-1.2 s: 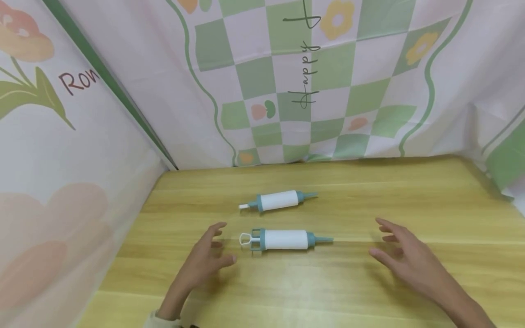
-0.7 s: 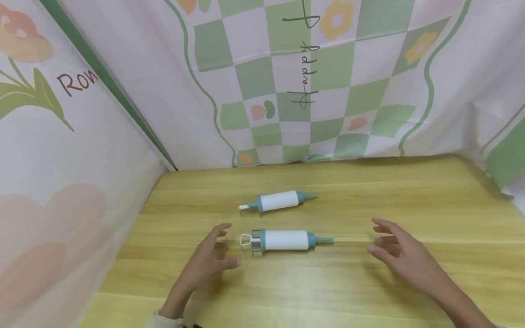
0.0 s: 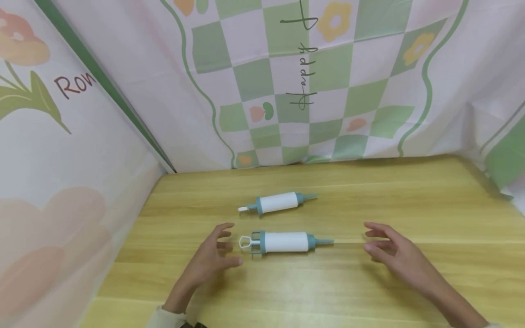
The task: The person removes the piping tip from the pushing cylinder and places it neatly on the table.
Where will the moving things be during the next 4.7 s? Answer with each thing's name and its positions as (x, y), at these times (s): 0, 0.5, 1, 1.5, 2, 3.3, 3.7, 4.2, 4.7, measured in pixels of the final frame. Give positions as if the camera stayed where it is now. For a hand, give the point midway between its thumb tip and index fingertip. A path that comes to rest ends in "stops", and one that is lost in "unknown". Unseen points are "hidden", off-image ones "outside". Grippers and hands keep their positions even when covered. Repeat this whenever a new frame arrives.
left hand: (249, 241) (253, 239) (256, 240) (261, 242) (264, 241) (271, 239) stops
right hand: (376, 234) (373, 233) (370, 233) (362, 237) (355, 240) (336, 237) (332, 237) (323, 239) (320, 238)

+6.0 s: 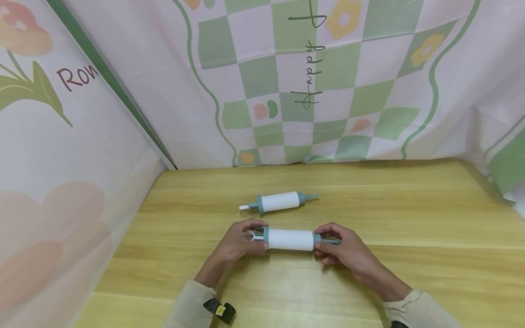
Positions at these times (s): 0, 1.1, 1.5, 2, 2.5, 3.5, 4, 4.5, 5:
large white piping cylinder with plunger: (288, 240) (299, 239) (303, 240) (305, 241) (304, 241) (300, 239) stops
long teal piping tip: (330, 241) (347, 242) (352, 243) (354, 245) (354, 245) (348, 242) (351, 242) (344, 242) (351, 245)
teal screw collar ring: (317, 241) (331, 241) (335, 242) (338, 244) (339, 244) (333, 240) stops
left hand: (279, 236) (289, 236) (292, 237) (293, 239) (293, 238) (289, 236) stops
right hand: (325, 239) (342, 237) (349, 231) (350, 235) (349, 239) (343, 238) (345, 233) (349, 233) (344, 237)

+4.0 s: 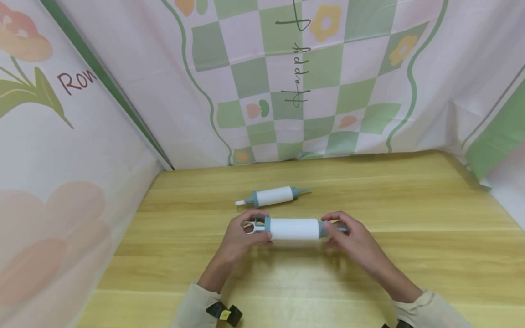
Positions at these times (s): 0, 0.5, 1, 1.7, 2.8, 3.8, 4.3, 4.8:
long teal piping tip: (340, 230) (333, 230) (340, 233) (336, 231) (329, 235) (336, 233) (335, 234) (329, 234)
right hand: (334, 221) (338, 221) (334, 225) (333, 227) (332, 225) (331, 229) (329, 231) (337, 218)

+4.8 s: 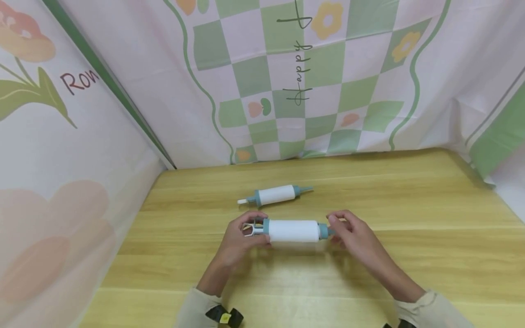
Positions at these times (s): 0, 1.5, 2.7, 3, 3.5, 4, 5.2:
right hand: (340, 217) (330, 228) (326, 230) (330, 223) (331, 222) (328, 226) (329, 231)

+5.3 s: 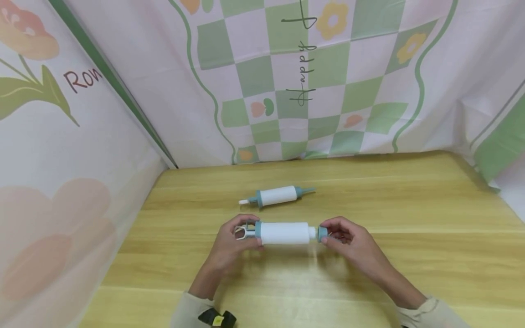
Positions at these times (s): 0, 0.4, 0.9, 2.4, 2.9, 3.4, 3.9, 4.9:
large white piping cylinder with plunger: (282, 233) (283, 233) (285, 233) (283, 237) (261, 234) stops
left hand: (271, 232) (272, 232) (275, 231) (275, 236) (275, 226) (291, 226) (312, 235) (327, 240)

